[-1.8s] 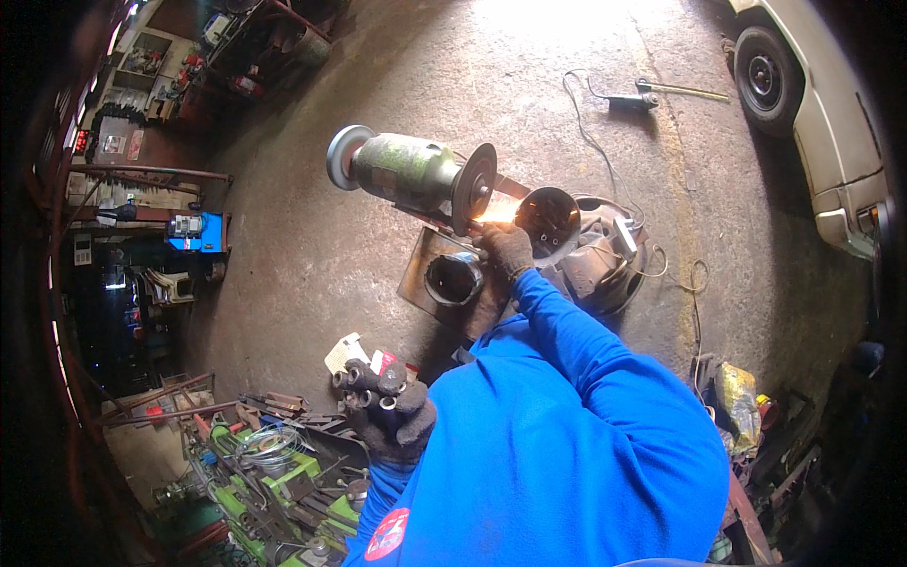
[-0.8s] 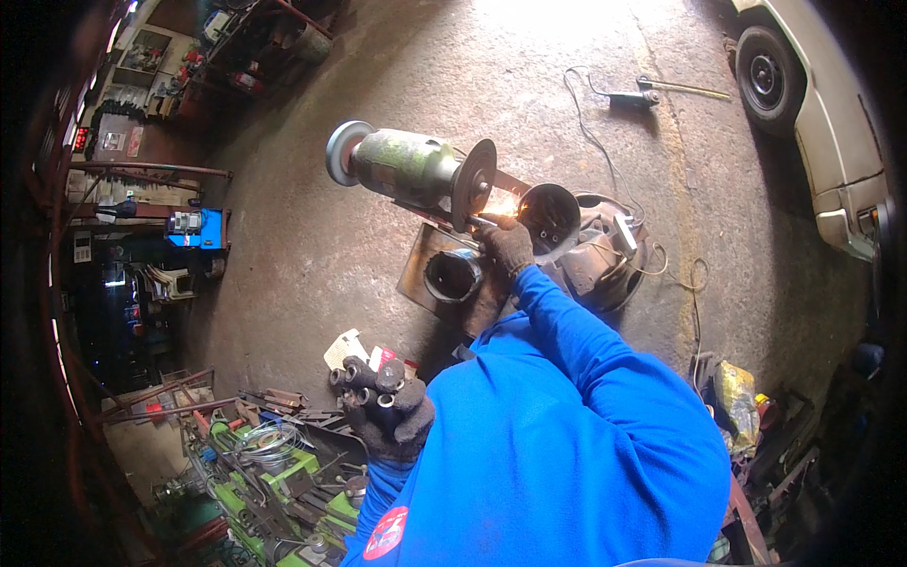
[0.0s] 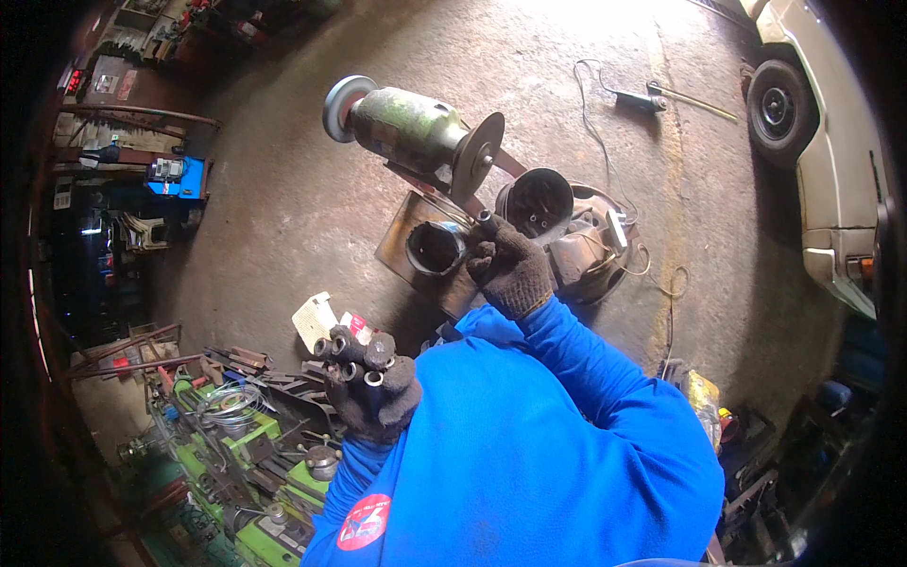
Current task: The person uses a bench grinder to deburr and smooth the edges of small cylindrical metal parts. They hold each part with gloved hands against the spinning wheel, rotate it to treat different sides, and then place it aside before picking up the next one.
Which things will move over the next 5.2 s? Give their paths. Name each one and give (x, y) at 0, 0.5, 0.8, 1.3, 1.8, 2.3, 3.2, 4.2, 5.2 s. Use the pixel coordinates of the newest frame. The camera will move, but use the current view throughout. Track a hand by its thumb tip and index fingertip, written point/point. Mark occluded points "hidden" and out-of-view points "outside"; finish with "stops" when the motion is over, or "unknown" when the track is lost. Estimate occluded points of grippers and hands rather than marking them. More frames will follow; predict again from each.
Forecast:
small metal tube: (486, 221) (489, 221) (483, 211) (479, 201) (475, 202) (482, 195) (477, 199) (478, 199) (474, 210)
right hand: (501, 230)/(485, 213) (490, 228)/(486, 220) (481, 230)/(478, 209) (485, 207)/(481, 197) (479, 198)/(472, 195) (480, 196)/(476, 192) (474, 203)/(475, 197) (477, 199)/(477, 195) (485, 224)/(476, 209)

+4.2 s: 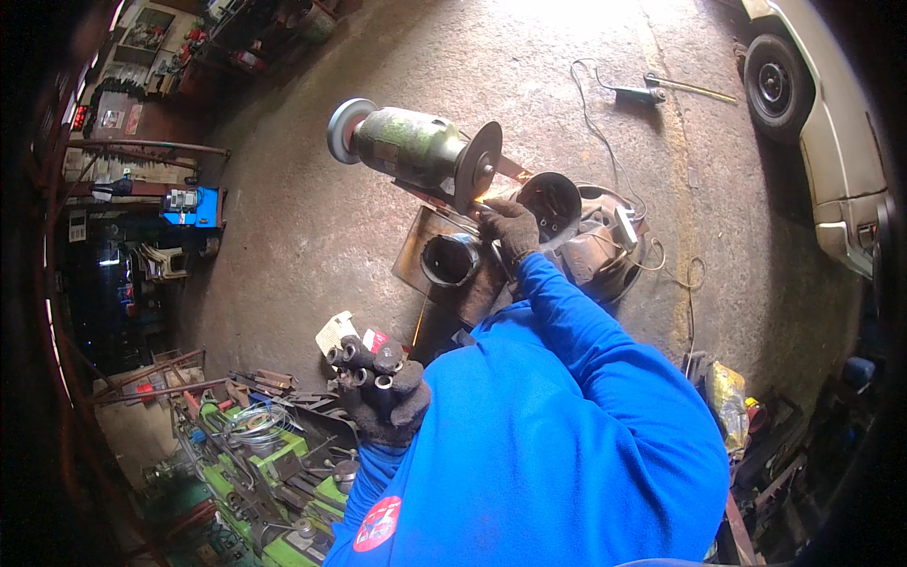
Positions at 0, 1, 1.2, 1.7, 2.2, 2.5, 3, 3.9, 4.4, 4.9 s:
small metal tube: (483, 208) (479, 218) (486, 224) (491, 228) (484, 213) stops
right hand: (482, 208)/(482, 205) (490, 232)/(481, 218) (482, 248)/(480, 228) (501, 231)/(487, 226) (489, 220)/(485, 207) (487, 212)/(485, 202) stops

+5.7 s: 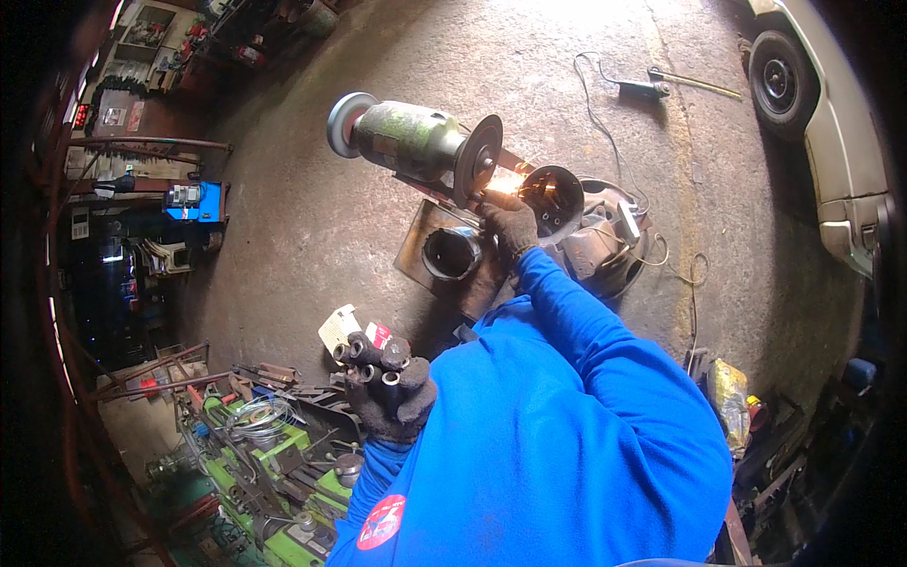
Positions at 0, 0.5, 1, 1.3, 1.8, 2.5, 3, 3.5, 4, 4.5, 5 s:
small metal tube: (483, 201) (480, 201) (480, 204) (491, 213) (492, 247) (466, 227) (489, 219) (487, 217) (482, 206) stops
bunch of short metal tubes: (371, 359) (366, 357) (367, 356) (362, 358) (358, 360) (314, 360) (328, 345) (346, 347) stops
left hand: (348, 373)/(347, 349) (344, 369)/(344, 349) (343, 369)/(348, 345) (339, 367)/(353, 339) (336, 372)/(341, 345) (295, 365)/(297, 350) (307, 351)/(311, 332) (322, 359)/(329, 329) stops
right hand: (483, 206)/(482, 193) (483, 200)/(480, 194) (491, 203)/(481, 199) (485, 244)/(481, 229) (498, 262)/(498, 264) (476, 238)/(464, 225) (497, 228)/(491, 215) (500, 225)/(498, 209) (486, 214)/(483, 204) stops

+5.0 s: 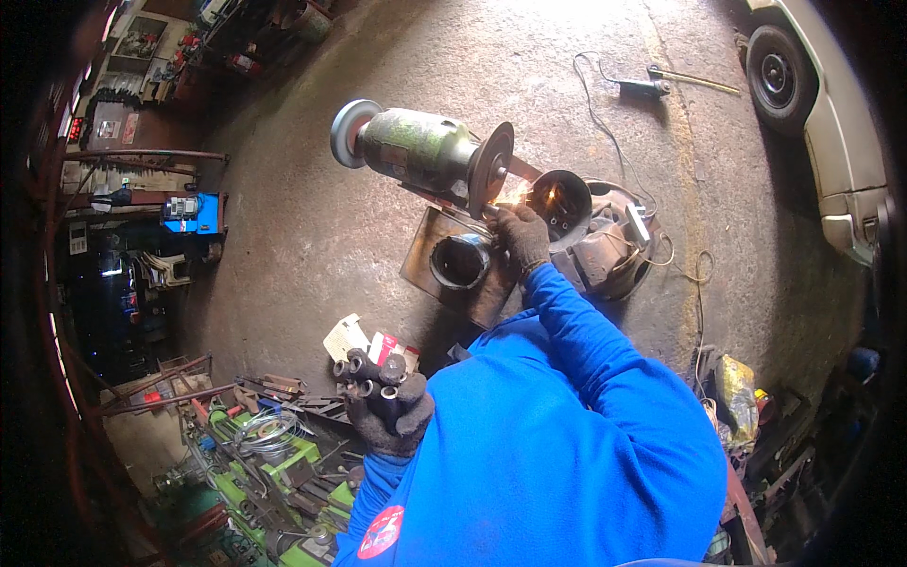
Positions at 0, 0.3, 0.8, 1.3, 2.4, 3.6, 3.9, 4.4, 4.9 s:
small metal tube: (493, 211) (493, 214) (493, 210) (492, 213) (491, 212) (510, 231) (512, 223) (529, 241) (536, 238)
left hand: (344, 391)/(351, 360) (343, 389)/(347, 362) (342, 391)/(350, 360) (345, 391)/(352, 357) (355, 394)/(362, 362) (357, 399)/(364, 367) (356, 396)/(365, 367) (355, 403)/(363, 374) (361, 398)/(366, 369)
right hand: (499, 216)/(495, 211) (495, 222)/(499, 218) (499, 213)/(495, 209) (500, 213)/(493, 214) (502, 209)/(495, 210) (504, 265)/(500, 230) (514, 257)/(508, 218) (541, 242)/(528, 231) (545, 242)/(538, 237)

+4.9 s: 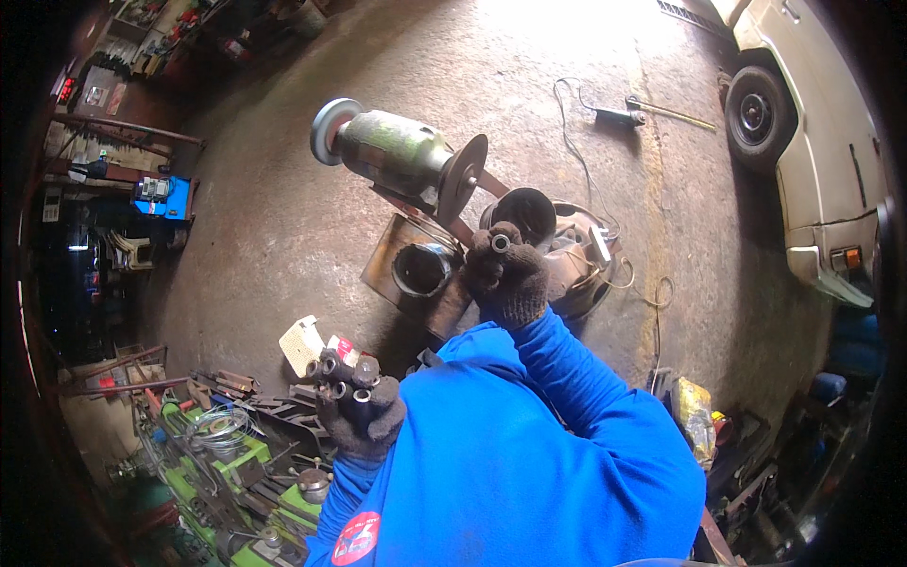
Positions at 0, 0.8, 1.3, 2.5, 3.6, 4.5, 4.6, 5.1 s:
small metal tube: (500, 244) (465, 226) (455, 220) (459, 216) (456, 218) (459, 219) (457, 221) (461, 232)
left hand: (319, 388)/(326, 359) (312, 386)/(318, 364) (313, 388)/(324, 360) (321, 390)/(324, 367) (312, 399)/(312, 378) (315, 394)/(313, 370) (315, 395)/(314, 370) (313, 392)/(321, 369)
right hand: (509, 249)/(503, 243) (469, 235)/(462, 224) (464, 220)/(459, 217) (465, 214)/(458, 211) (462, 215)/(451, 216) (451, 224)/(461, 210) (451, 228)/(463, 210) (471, 235)/(469, 223)

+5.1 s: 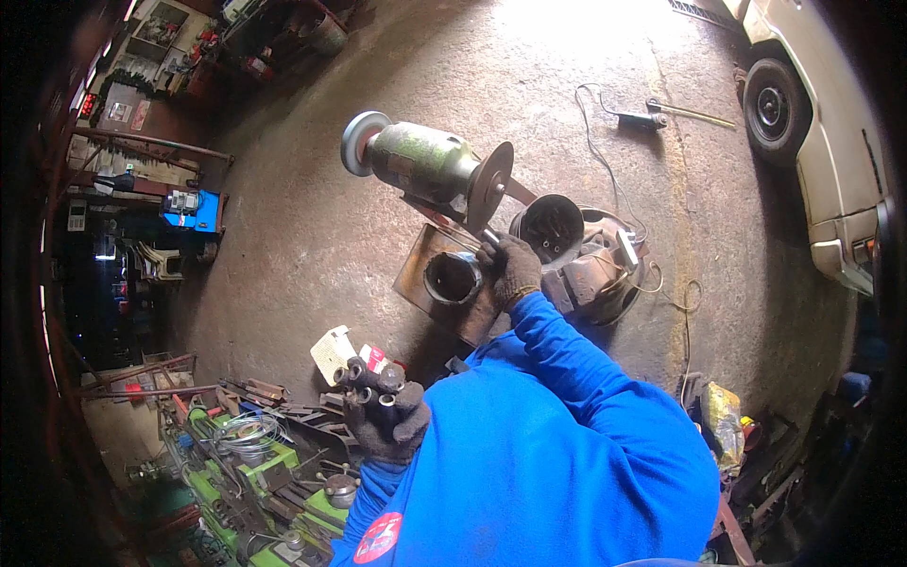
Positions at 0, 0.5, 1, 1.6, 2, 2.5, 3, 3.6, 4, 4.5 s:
small metal tube: (490, 238) (489, 219) (489, 225) (502, 225) (486, 222) (485, 226) (494, 231) (482, 224) (485, 228) (497, 228)
right hand: (500, 241)/(497, 229) (483, 228)/(477, 220) (482, 234)/(491, 222) (505, 237)/(504, 231) (479, 230)/(478, 226) (482, 235)/(489, 222) (502, 240)/(497, 226) (474, 236)/(466, 229) (481, 239)/(480, 227) (506, 245)/(496, 226)

